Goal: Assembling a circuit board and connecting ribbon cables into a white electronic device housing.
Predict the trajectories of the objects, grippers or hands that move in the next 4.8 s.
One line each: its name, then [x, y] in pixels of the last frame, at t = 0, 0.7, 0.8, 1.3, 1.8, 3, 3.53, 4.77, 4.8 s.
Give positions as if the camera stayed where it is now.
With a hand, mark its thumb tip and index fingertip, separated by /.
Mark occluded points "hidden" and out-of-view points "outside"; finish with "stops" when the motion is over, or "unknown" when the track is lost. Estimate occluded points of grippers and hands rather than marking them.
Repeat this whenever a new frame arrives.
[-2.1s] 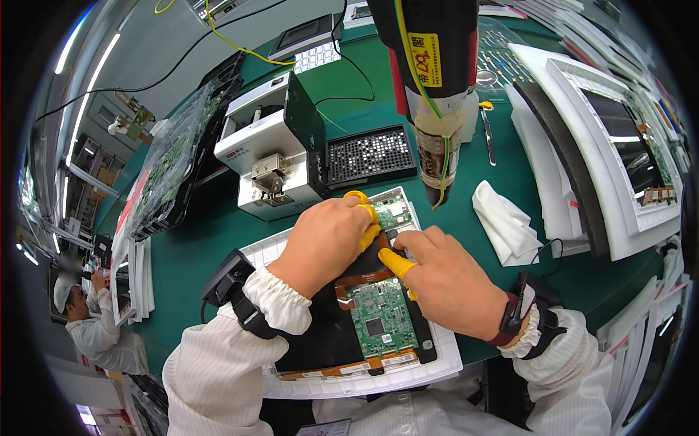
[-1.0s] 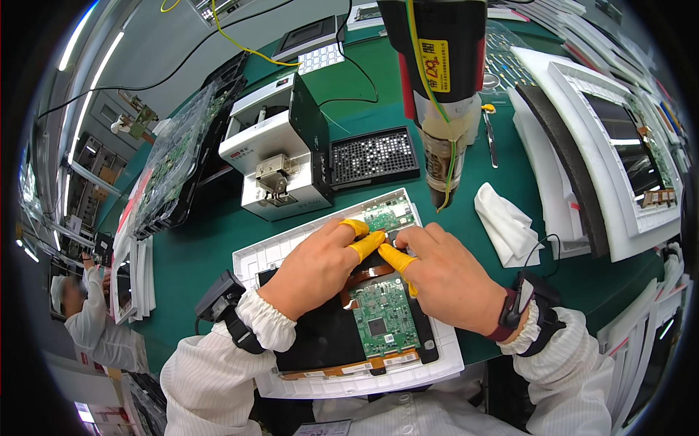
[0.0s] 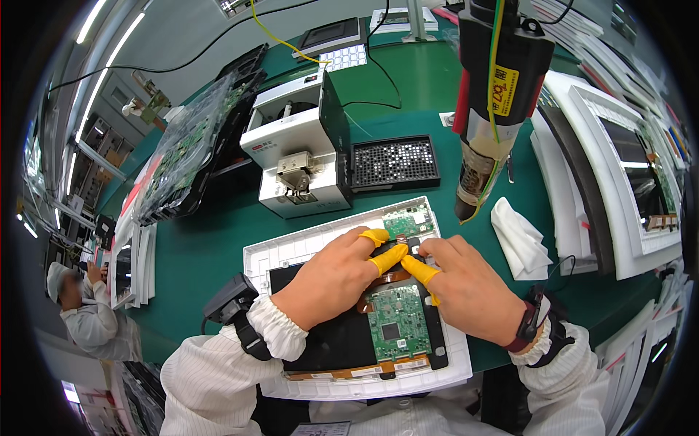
left hand: [369, 276]/[399, 250] [377, 273]/[399, 245] [378, 272]/[400, 246] [378, 269]/[398, 246] [376, 270]/[397, 248] [348, 298]/[377, 272] [351, 297]/[363, 285] [256, 342]/[261, 324] [258, 343]/[262, 325]
right hand: [435, 289]/[428, 277] [434, 261]/[419, 238] [434, 253]/[418, 232] [433, 251]/[420, 242] [431, 250]/[421, 244] [433, 282]/[415, 262] [427, 277]/[404, 258] [476, 315]/[478, 300] [476, 317]/[476, 300]

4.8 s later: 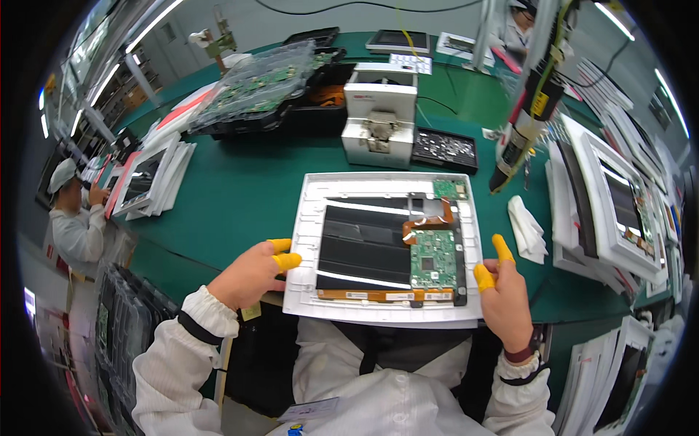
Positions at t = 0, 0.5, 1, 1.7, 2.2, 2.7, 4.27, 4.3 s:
white display housing with circuit boards and ribbon cable: [384, 247] [381, 283] [381, 289] [406, 280] [585, 322] [681, 214] [631, 193] [631, 193]
left hand: [289, 262]/[291, 251] [286, 294]/[290, 285] [287, 302]/[305, 306] [270, 334]/[283, 317] [515, 392]/[524, 322] [665, 185]/[670, 187] [594, 178]/[582, 164] [595, 188]/[585, 173]
right hand: [485, 279]/[487, 266] [471, 330]/[488, 298] [482, 334]/[484, 312] [501, 370]/[507, 330] unknown

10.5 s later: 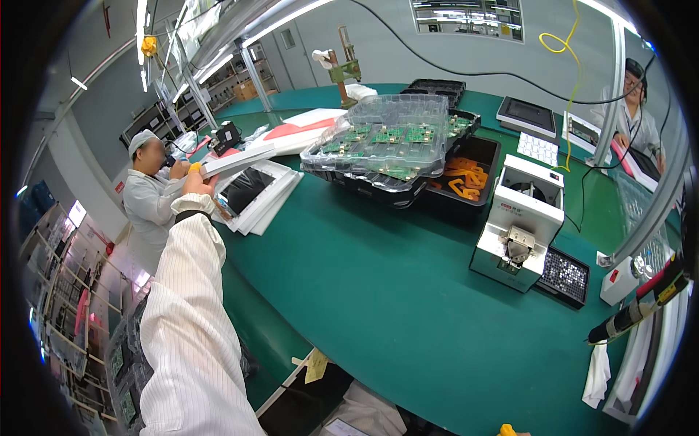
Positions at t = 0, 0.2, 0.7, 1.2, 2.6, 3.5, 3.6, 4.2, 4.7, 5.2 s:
white display housing with black panel and blue strip: [235, 160] [229, 160] [231, 102] [314, 324] [467, 363] [469, 361] [469, 360] [458, 357] [464, 359] [465, 358]
left hand: [210, 172]/[207, 167] [212, 158]/[211, 157] [168, 153]/[178, 137] [281, 397]/[261, 379] [436, 428]/outside [378, 332]/[382, 315] [379, 333]/[384, 317] [370, 330]/[371, 314] [231, 378]/[226, 363] [190, 313]/[172, 282]
right hand: outside/[509, 428] [499, 432]/[502, 423] [497, 435]/[502, 426] outside/[434, 435] [530, 412]/[536, 405] [532, 413]/[543, 399] [532, 414]/[544, 399] [541, 406]/[555, 389] [557, 405]/[563, 388] [547, 409]/[559, 391]

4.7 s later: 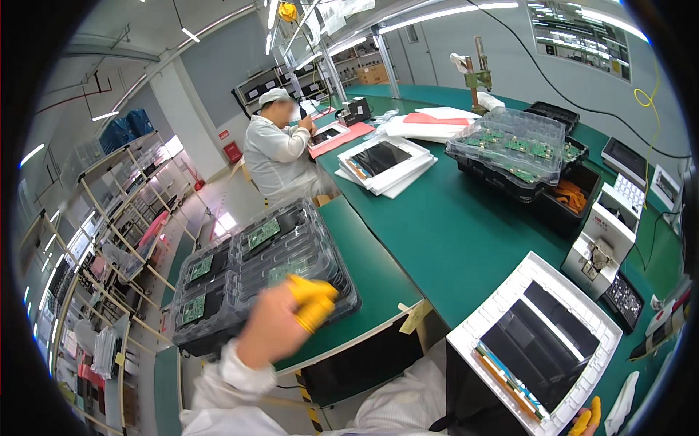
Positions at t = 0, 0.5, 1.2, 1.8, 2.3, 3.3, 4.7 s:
green circuit board on black plate: [268, 230] [277, 221] [273, 222] [260, 209] [618, 338] [588, 361] [579, 364]
left hand: [332, 308]/[330, 291] [278, 242]/[266, 208] [273, 244]/[265, 211] [248, 228]/[245, 192] [532, 348]/[609, 279] [498, 402]/[526, 383] [510, 394]/[531, 384]
right hand: [587, 412]/[594, 401] [578, 415]/[590, 404] [575, 414]/[587, 402] [564, 420]/[581, 406] [619, 369]/[626, 338] [602, 335]/[607, 322] [591, 338]/[597, 327]

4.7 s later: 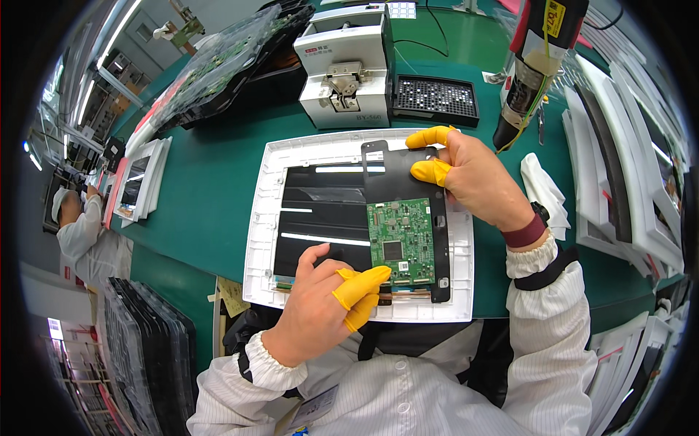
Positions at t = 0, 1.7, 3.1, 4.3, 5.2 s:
left hand: [370, 298]/[380, 275] [383, 309]/[384, 281] [372, 308]/[378, 282] [260, 229]/[246, 204] [244, 160]/[245, 156]
right hand: [414, 169]/[416, 150] [430, 185]/[431, 170] [414, 176]/[411, 165] [420, 156]/[414, 138] [438, 162]/[448, 166]

